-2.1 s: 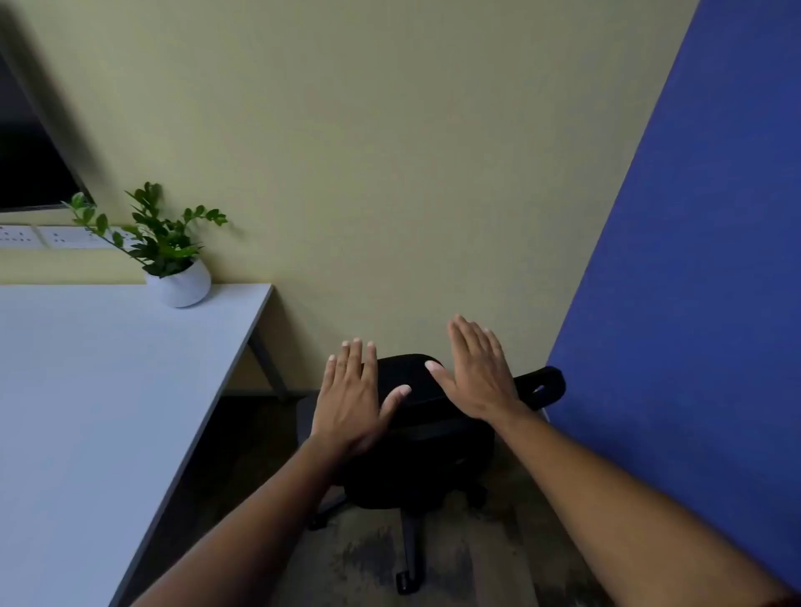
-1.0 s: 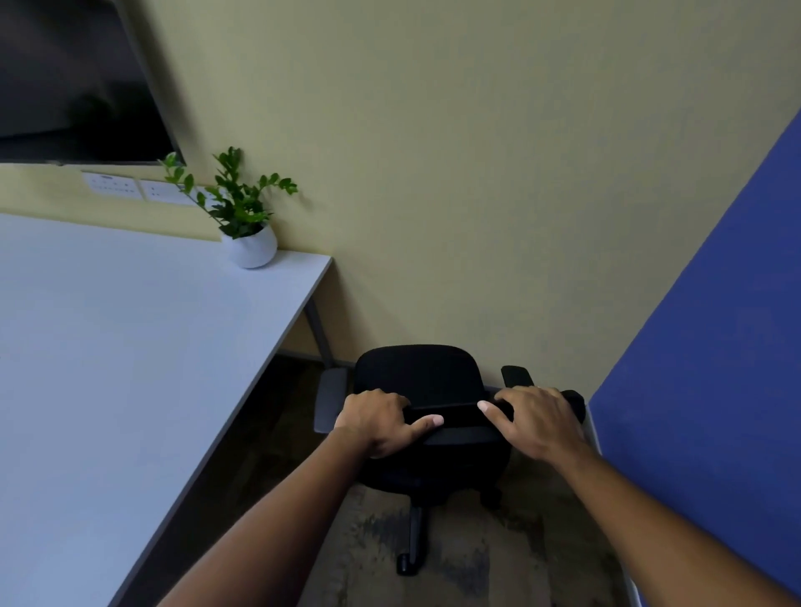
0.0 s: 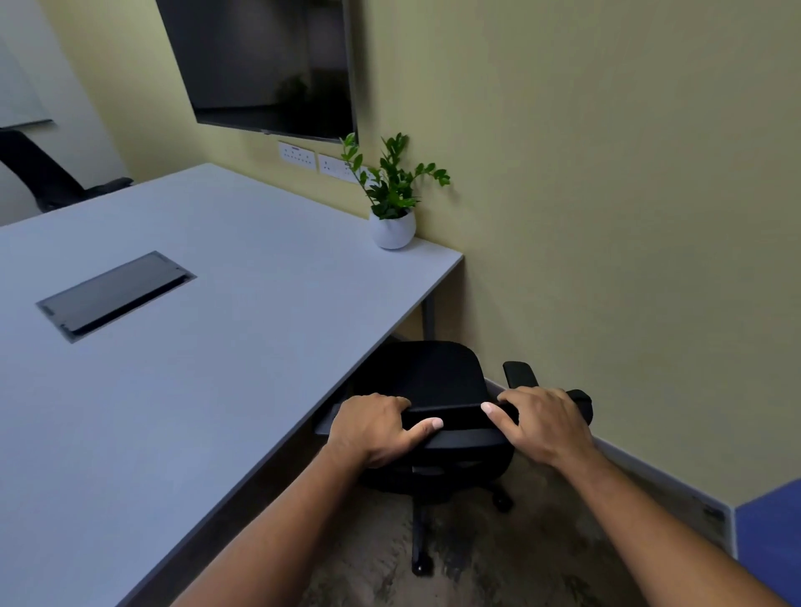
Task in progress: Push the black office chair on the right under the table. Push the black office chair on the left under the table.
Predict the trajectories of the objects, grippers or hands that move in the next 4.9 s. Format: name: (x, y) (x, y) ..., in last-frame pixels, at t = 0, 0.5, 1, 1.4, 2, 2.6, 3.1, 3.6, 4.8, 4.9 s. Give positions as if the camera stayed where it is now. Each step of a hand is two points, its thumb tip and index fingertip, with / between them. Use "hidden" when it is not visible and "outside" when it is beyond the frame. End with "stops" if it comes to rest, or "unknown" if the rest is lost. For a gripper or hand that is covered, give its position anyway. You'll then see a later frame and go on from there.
black office chair: (432, 432) (410, 386) (407, 355) (418, 325) (420, 308) (425, 301) (405, 323) stops
left hand: (441, 419)/(400, 421) (415, 374)/(375, 392) (428, 347)/(389, 365) (431, 312)/(399, 336) (432, 285)/(403, 310) (428, 283)/(401, 312) (350, 314)/(302, 321) (139, 476)/(39, 521) unknown
right hand: (486, 402)/(500, 399) (450, 349)/(461, 351) (451, 315)/(458, 315) (445, 291)/(450, 291) (434, 263)/(436, 267) (435, 263)/(427, 258) (370, 277)/(359, 256) (184, 402)/(176, 366) unknown

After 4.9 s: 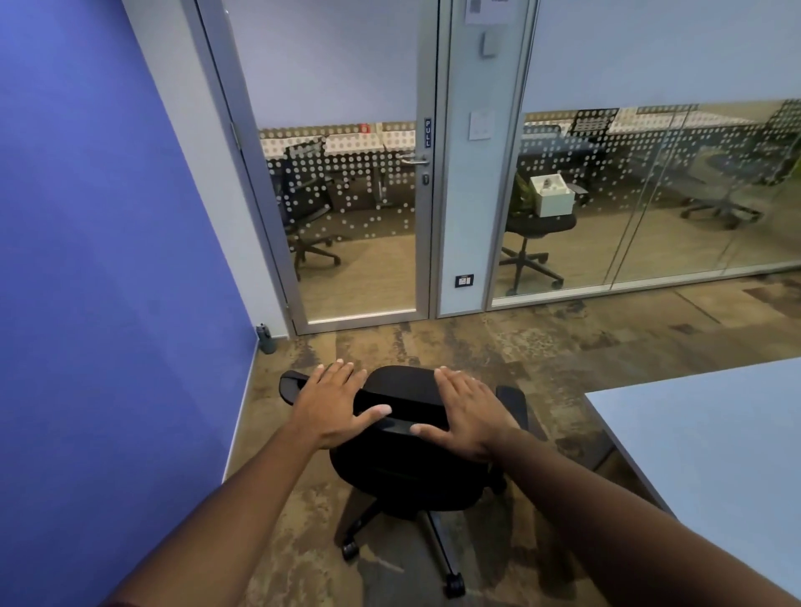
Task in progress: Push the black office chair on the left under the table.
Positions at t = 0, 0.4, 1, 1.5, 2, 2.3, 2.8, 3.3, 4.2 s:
black office chair: (411, 438) (412, 443) (461, 497) outside outside outside outside outside outside
left hand: (386, 406)/(363, 369) (376, 417)/(355, 392) (435, 487)/(404, 481) outside/(478, 581) outside outside outside outside outside
right hand: (413, 424)/(439, 367) (431, 451)/(450, 419) (512, 534)/(518, 482) outside outside outside outside outside outside

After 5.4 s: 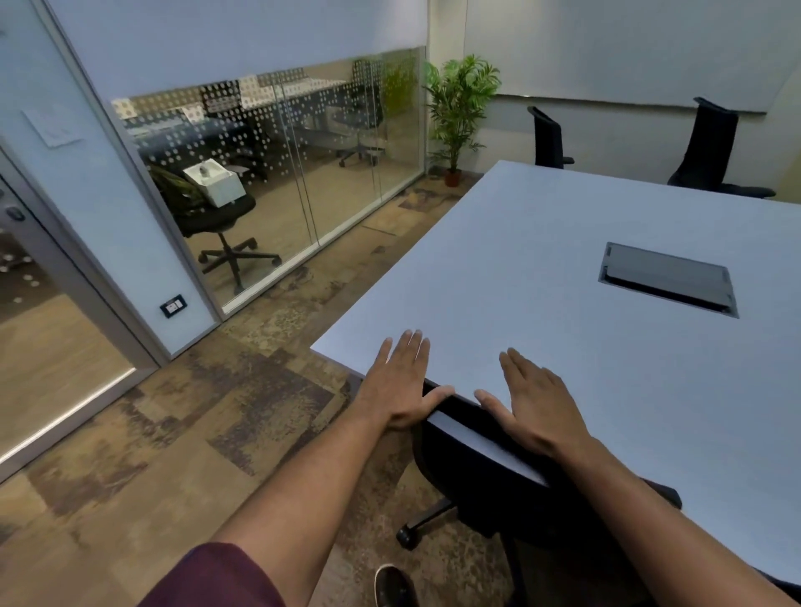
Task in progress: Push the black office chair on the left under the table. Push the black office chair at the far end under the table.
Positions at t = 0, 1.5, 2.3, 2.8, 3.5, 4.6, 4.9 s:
left hand: (449, 384)/(423, 335) (264, 204)/(255, 183) (337, 157)/(336, 144) (384, 132)/(383, 122) (454, 113)/(454, 105) (529, 103)/(538, 99) (535, 105)/(544, 113)
right hand: (482, 384)/(505, 353) (291, 205)/(317, 191) (360, 158)/(381, 149) (402, 134)/(420, 125) (472, 114)/(489, 110) (538, 110)/(559, 110) (542, 112)/(561, 120)

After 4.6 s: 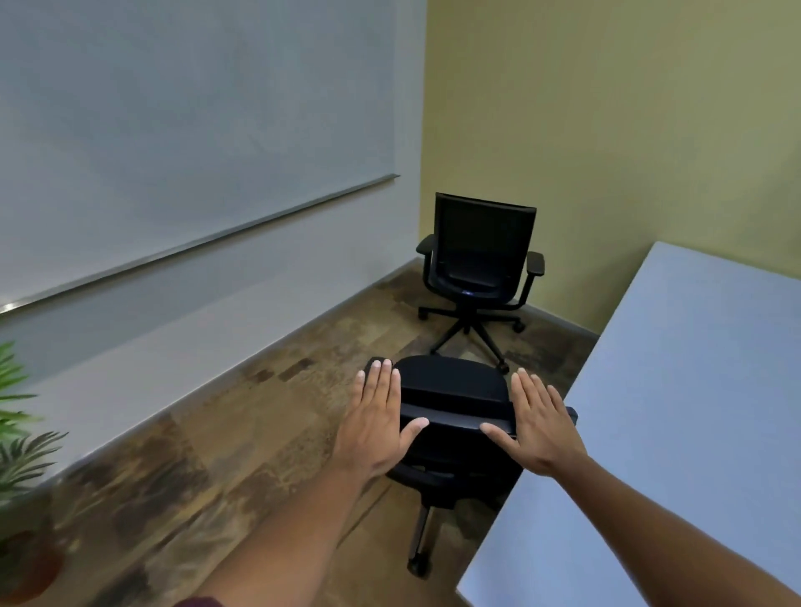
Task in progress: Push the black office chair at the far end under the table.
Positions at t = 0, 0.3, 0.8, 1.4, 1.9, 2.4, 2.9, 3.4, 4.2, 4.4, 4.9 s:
black office chair: (453, 432) (446, 425) (442, 409) (439, 377) (431, 364) (443, 366) (469, 362) (491, 360) (508, 355) (508, 352) (507, 339)
left hand: (424, 417)/(391, 372) (424, 399)/(401, 378) (418, 378)/(403, 376) (393, 341)/(394, 338) (386, 320)/(393, 319) (417, 312)/(424, 319) (460, 306)/(472, 319) (500, 312)/(511, 323) (527, 320)/(541, 332) (528, 322)/(542, 334) (536, 322)/(544, 335)
right hand: (488, 421)/(515, 375) (489, 411)/(513, 382) (483, 392)/(503, 398) (442, 371)/(470, 392) (411, 357)/(437, 385) (421, 352)/(452, 385) (444, 347)/(459, 382) (471, 345)/(480, 385) (491, 339)/(504, 390) (496, 342)/(501, 388) (504, 342)/(522, 395)

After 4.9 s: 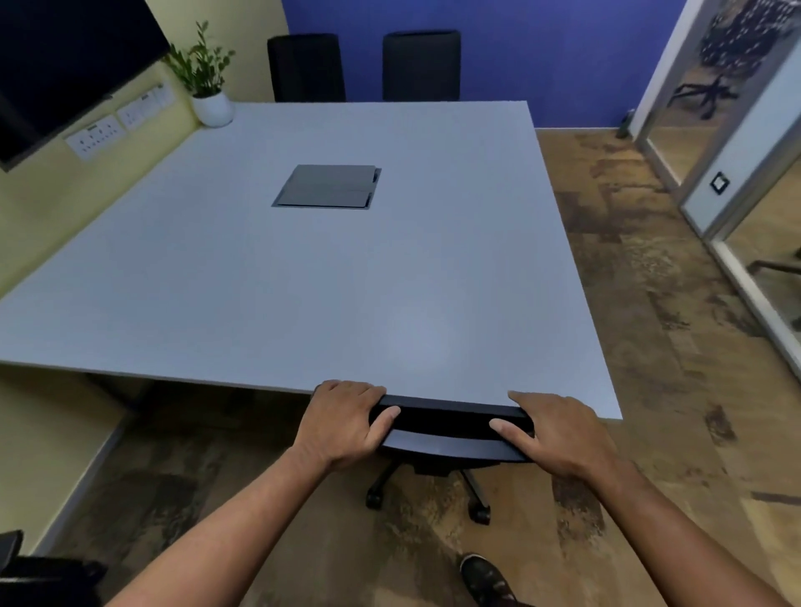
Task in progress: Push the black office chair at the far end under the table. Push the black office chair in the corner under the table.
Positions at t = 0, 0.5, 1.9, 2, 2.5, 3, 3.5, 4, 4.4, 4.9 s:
black office chair: (444, 436) (353, 410) stops
black office chair: (38, 578) (38, 578) (38, 578) outside outside outside outside (87, 576) (112, 523) (106, 475)
left hand: (394, 405)/(377, 403) (335, 415)/(308, 375) outside outside outside outside outside outside outside outside
right hand: (495, 418)/(508, 390) (419, 412)/(446, 352) outside outside outside outside outside/(6, 547) (49, 521)/(104, 498) (67, 492)/(131, 470) (41, 466)/(108, 440)

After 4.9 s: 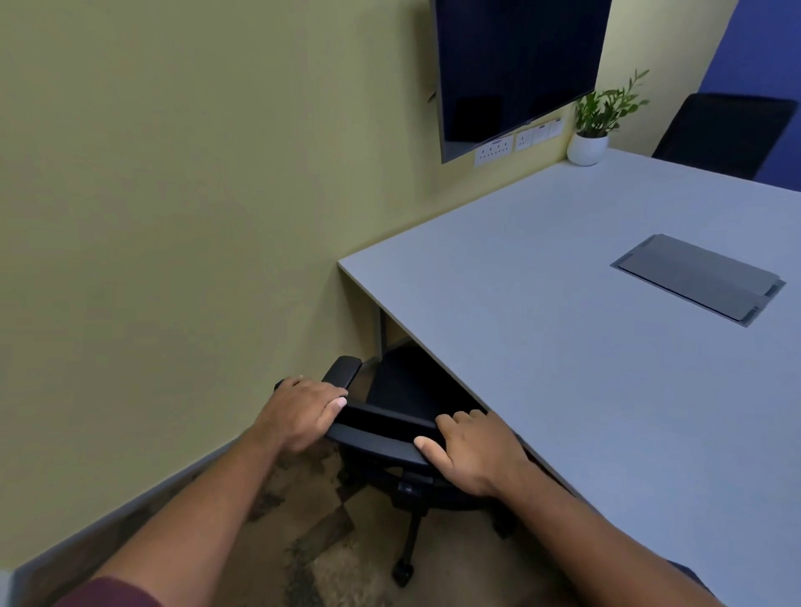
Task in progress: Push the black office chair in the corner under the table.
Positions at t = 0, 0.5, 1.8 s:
black office chair: (400, 438) (399, 396) (397, 340)
left hand: (338, 395)/(342, 391) (336, 343)/(339, 344) (376, 282)/(382, 291)
right hand: (418, 437)/(447, 436) (389, 410)/(425, 376) (385, 334)/(426, 340)

